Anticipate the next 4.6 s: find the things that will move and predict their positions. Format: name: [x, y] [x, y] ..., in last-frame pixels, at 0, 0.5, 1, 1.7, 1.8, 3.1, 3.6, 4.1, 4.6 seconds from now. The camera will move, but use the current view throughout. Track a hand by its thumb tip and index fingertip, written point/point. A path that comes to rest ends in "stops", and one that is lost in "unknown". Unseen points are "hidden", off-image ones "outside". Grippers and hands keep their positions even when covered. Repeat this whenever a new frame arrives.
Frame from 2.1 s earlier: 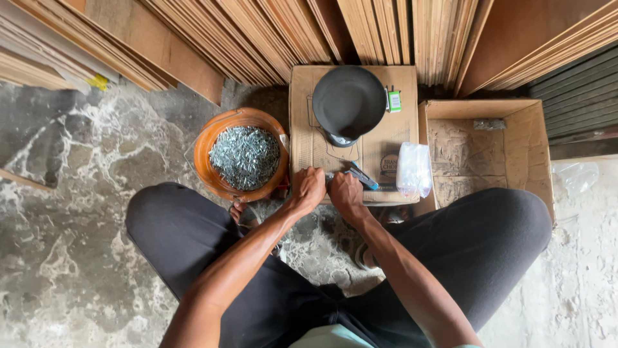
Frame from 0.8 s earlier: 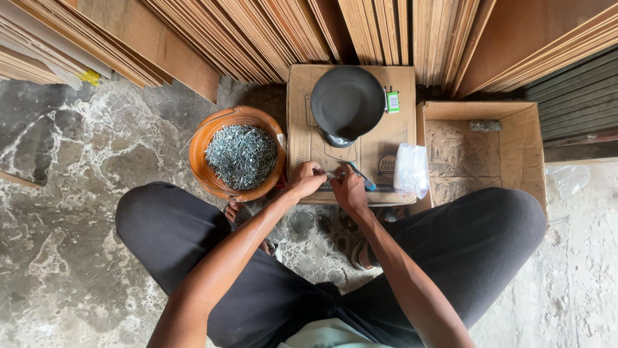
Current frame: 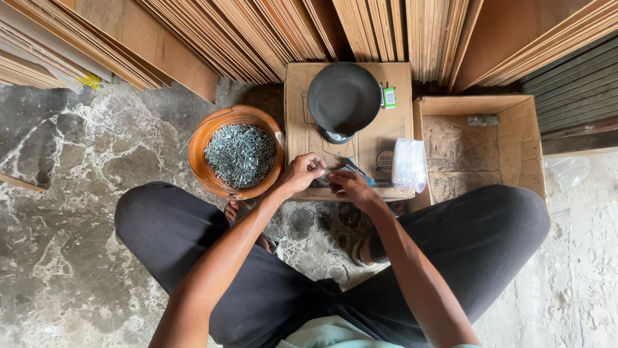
left hand: [322, 172]/[324, 166] [323, 175]/[324, 169] [322, 172]/[320, 171] [312, 182]/[320, 180] [320, 179]/[323, 176] [325, 182]/[326, 169] [317, 181]/[321, 174] [313, 182]/[327, 160] [318, 172]/[324, 173]

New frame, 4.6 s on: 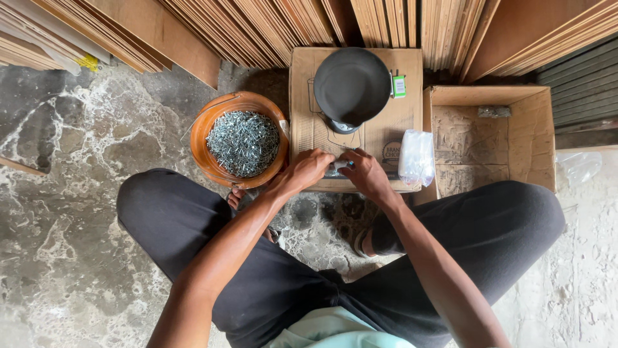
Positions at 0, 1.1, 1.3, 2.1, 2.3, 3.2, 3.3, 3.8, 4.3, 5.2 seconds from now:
left hand: [324, 163]/[329, 164] [313, 169]/[313, 166] [310, 165]/[311, 165] [328, 170]/[322, 170] [332, 169]/[325, 170] [325, 168]/[332, 163] [325, 172]/[331, 160] [325, 169]/[327, 169] [328, 164]/[325, 173] [329, 158]/[330, 165]

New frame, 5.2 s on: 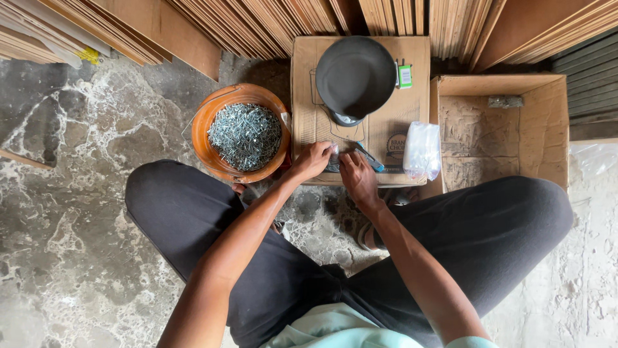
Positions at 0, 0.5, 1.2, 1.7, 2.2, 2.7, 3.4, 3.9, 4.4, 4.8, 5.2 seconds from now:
left hand: [332, 152]/[333, 159] [331, 160]/[332, 161] [333, 157]/[326, 148] [338, 159]/[338, 155] [332, 159]/[334, 157] [330, 163]/[331, 160] [328, 165]/[332, 165] [329, 163]/[331, 160] [332, 167]/[336, 159] [327, 162]/[334, 159] [323, 164]/[329, 164]

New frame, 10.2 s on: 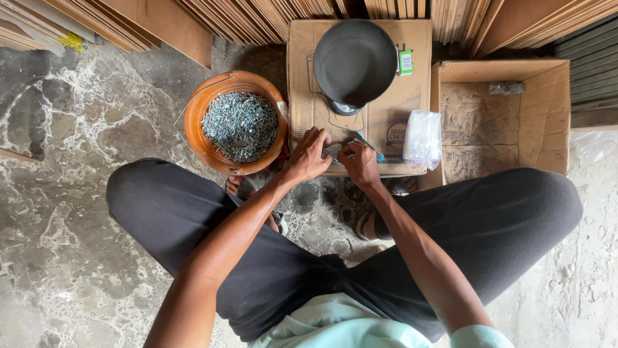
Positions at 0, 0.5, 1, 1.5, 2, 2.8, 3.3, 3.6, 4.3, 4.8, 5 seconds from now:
left hand: [328, 153]/[328, 145] [331, 154]/[335, 146] [331, 158]/[342, 150] [331, 165]/[346, 153] [330, 154]/[339, 150] [322, 152]/[330, 150] [324, 156]/[332, 150] [321, 153]/[332, 149] [325, 156]/[332, 158] stops

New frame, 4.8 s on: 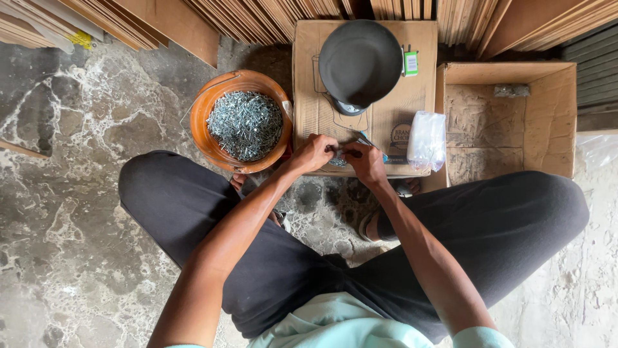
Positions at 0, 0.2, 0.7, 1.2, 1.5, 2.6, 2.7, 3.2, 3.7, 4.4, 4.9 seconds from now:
blue stapler: [373, 147] [373, 147] [373, 147] [373, 147] [373, 147] [373, 147] [373, 147] [373, 147] [359, 141] [349, 162] [348, 162]
right hand: [342, 154]/[341, 147] [341, 155]/[339, 146] [343, 156]/[337, 152] [338, 156]/[339, 150] [339, 156]/[338, 153] [337, 157]/[339, 152] [339, 155]/[339, 152] [345, 153]/[342, 152] [355, 149]/[363, 143] [346, 168]/[351, 159] [345, 169]/[352, 160]

